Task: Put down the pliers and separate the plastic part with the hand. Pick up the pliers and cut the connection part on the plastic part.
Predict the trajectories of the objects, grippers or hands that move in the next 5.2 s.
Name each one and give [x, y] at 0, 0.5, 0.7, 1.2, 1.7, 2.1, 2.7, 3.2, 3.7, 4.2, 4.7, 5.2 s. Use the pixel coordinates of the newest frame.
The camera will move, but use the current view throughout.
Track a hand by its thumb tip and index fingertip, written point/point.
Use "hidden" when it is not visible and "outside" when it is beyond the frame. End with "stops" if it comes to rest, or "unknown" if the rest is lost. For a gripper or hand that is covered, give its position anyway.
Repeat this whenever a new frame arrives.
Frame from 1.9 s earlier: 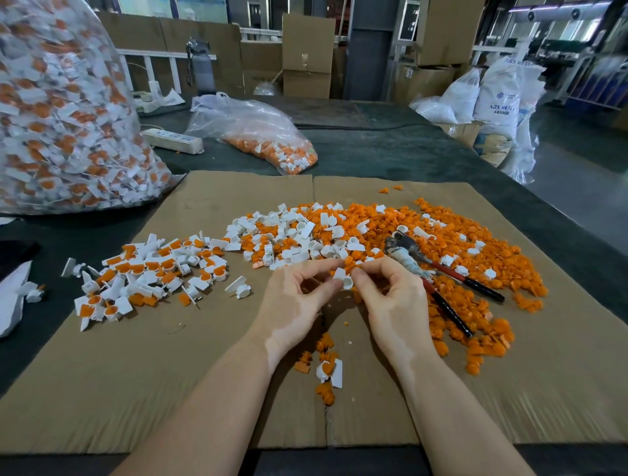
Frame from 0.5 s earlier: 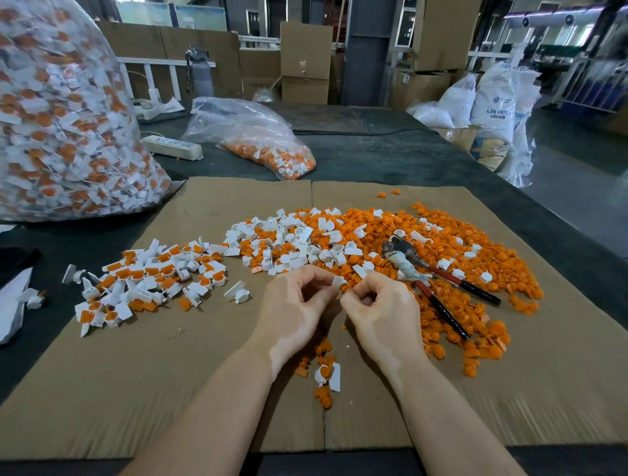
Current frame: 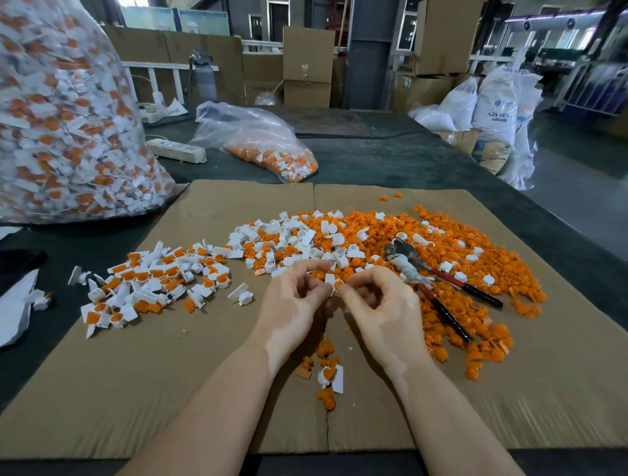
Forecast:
pliers with red and black handles: [431, 282] [431, 282] [431, 282] [434, 280] [391, 269] [364, 294] [365, 291] [364, 292] [427, 278] stops
small white plastic part: [331, 280] [330, 282] [334, 282] [332, 280] [313, 262] [307, 257] [308, 259] [309, 260] [318, 274] [323, 282] [327, 287] [314, 284]
left hand: [329, 284]/[337, 267] [332, 281]/[338, 269] [336, 281]/[337, 271] [335, 278]/[335, 269] [323, 264]/[323, 255] [312, 257]/[312, 252] [316, 259]/[314, 253] [315, 260]/[315, 252] [313, 268]/[318, 259] [321, 279]/[329, 264] [337, 296]/[336, 270] [319, 275]/[322, 275]
right hand: [339, 284]/[342, 285] [337, 289]/[333, 269] [338, 288]/[337, 267] [409, 278]/[436, 279] [379, 264]/[390, 281] [357, 278]/[363, 311] [343, 275]/[362, 302] [342, 282]/[363, 303] [400, 272]/[426, 264] [331, 289]/[329, 287] [337, 290]/[332, 282] [347, 283]/[344, 282]

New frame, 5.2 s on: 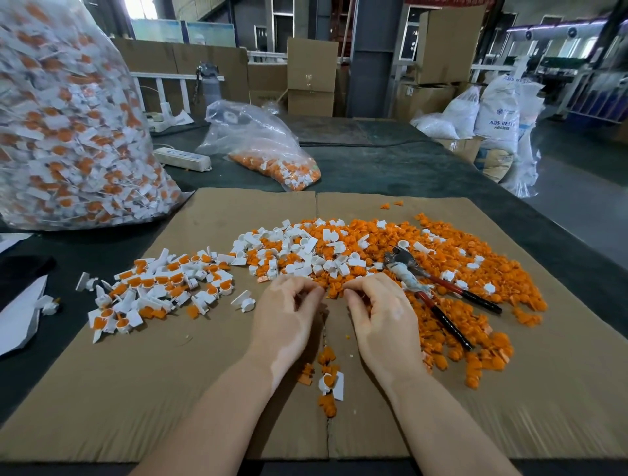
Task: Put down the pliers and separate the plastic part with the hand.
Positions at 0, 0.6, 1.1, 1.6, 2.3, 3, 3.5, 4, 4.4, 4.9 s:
small white plastic part: [316, 292] [272, 291] [239, 290] [239, 290] [239, 290] [239, 290] [239, 290] hidden hidden hidden
small white plastic part: hidden hidden hidden [326, 285] [320, 285] [330, 300] hidden hidden hidden hidden
small white plastic part: hidden hidden hidden hidden hidden hidden hidden hidden [301, 271] [322, 284]
left hand: [321, 282]/[324, 282] [273, 277]/[275, 269] [298, 264]/[299, 252] [322, 275]/[327, 269] [320, 282]/[325, 268] [327, 286]/[337, 284] [230, 267]/[236, 265] [271, 277]/[296, 250] [301, 267]/[305, 261] [320, 274]/[325, 268]
right hand: [348, 290]/[345, 290] [353, 304]/[343, 287] [346, 319]/[342, 305] [355, 282]/[346, 275] [346, 287]/[341, 283] [350, 288]/[349, 287] [351, 289]/[350, 290] [350, 291]/[349, 291] [349, 291]/[347, 292] [351, 288]/[347, 281]

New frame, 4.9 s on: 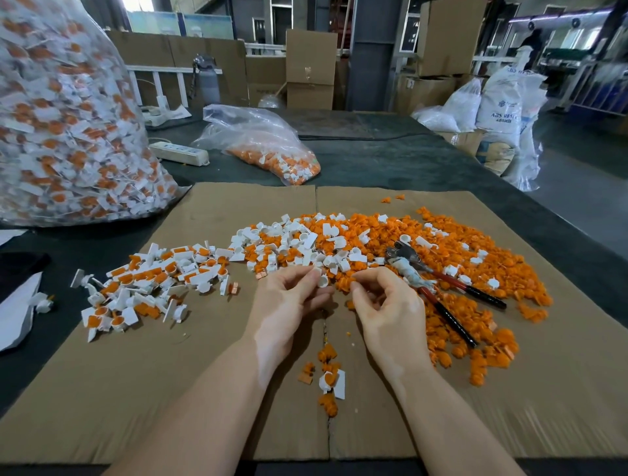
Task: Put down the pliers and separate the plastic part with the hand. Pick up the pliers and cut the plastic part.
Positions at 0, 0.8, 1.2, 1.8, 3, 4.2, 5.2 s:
pliers with red and black handles: [434, 285] [434, 285] [434, 285] [434, 285] [385, 273] [365, 290] [438, 287]
small white plastic part: [322, 280] [331, 285] [327, 286] [327, 289] [322, 263] [317, 262] [322, 287]
left hand: [320, 269]/[325, 263] [329, 287]/[333, 284] [325, 285]/[330, 286] [326, 288]/[330, 284] [327, 261]/[325, 259] [317, 259]/[314, 258] [320, 288]/[330, 273]
right hand: [352, 284]/[348, 276] [341, 291]/[347, 303] [334, 291]/[338, 295] [336, 293]/[331, 275] [372, 267]/[384, 296] [347, 277]/[363, 302] [332, 296]/[326, 291]

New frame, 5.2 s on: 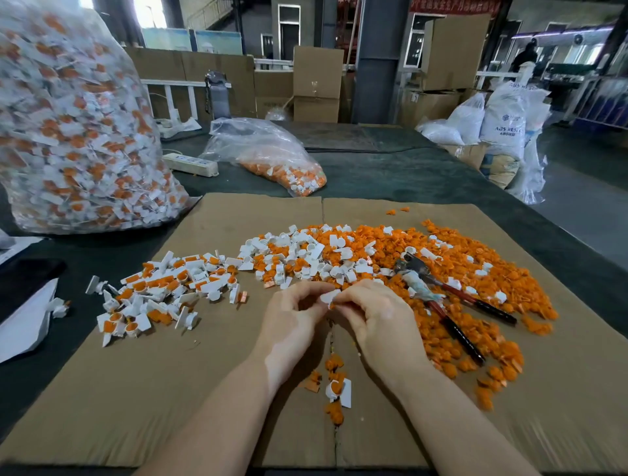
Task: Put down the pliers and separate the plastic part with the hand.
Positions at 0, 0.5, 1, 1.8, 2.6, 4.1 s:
small white plastic part: [330, 296] [333, 303] hidden hidden [221, 299] [221, 299]
left hand: [328, 298]/[337, 283] [344, 311]/[344, 285] [265, 281]/[268, 271] [287, 273]/[290, 268] [299, 270]/[300, 260] [335, 296]/[337, 292]
right hand: [339, 306]/[334, 301] [345, 310]/[341, 302] [378, 304]/[370, 298] [369, 318]/[357, 309] [363, 320]/[354, 297] [358, 292]/[351, 302]

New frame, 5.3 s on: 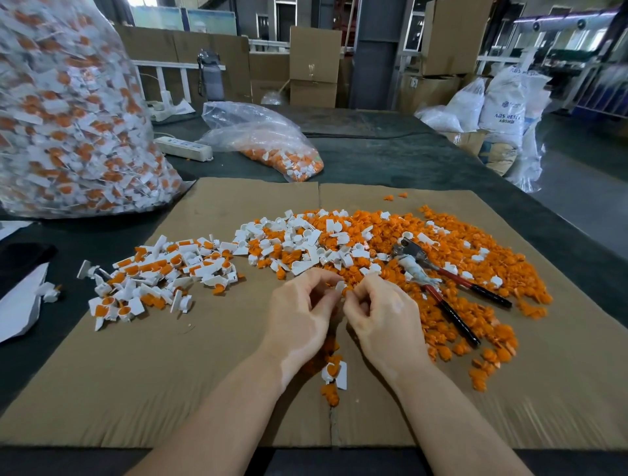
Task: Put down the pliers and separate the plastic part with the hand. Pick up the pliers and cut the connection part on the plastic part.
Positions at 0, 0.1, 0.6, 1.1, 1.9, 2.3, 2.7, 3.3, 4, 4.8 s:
pliers with red and black handles: [439, 283] [439, 283] [439, 283] [439, 283] [438, 282] [438, 266] [370, 283] [368, 285] [435, 281] [438, 281]
small white plastic part: [339, 287] [332, 282] [330, 284] [333, 284] [332, 275] [327, 269] [317, 252] [317, 253] [324, 277] [249, 279]
left hand: [338, 287]/[345, 279] [331, 284]/[336, 277] [330, 285]/[338, 270] [334, 285]/[339, 274] [332, 276]/[331, 264] [329, 265]/[326, 257] [317, 250]/[315, 244] [320, 250]/[317, 243] [316, 268]/[321, 261] [242, 255]/[249, 252]
right hand: [347, 293]/[356, 307] [339, 288]/[343, 298] [342, 290]/[334, 271] [342, 292]/[334, 276] [417, 285]/[448, 275] [421, 255]/[443, 257] [363, 272]/[373, 306] [341, 273]/[361, 297] [408, 276]/[441, 262] [359, 293]/[353, 288]

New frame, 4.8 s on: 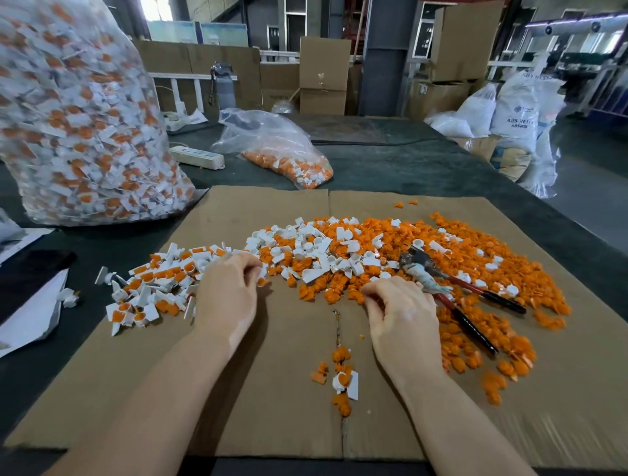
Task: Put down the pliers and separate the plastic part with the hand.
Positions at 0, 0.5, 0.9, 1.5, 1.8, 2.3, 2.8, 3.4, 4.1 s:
small white plastic part: [260, 287] [217, 288] stops
small white plastic part: hidden hidden hidden hidden hidden [318, 274] [339, 277] [348, 291] [341, 292]
left hand: [253, 263]/[260, 259] [278, 275]/[299, 247] [317, 278]/[323, 273] [340, 296]/[349, 291] [298, 263]/[308, 259] [322, 271]/[322, 261] [332, 273]/[337, 266] [347, 293]/[349, 292] [341, 294]/[350, 280]
right hand: [369, 301]/[363, 296] [378, 311]/[365, 308] [369, 305]/[360, 300] [347, 298]/[349, 289] [356, 293]/[357, 288] [366, 289]/[361, 276] [368, 287]/[363, 277] [356, 296]/[366, 309] [353, 297]/[346, 280]

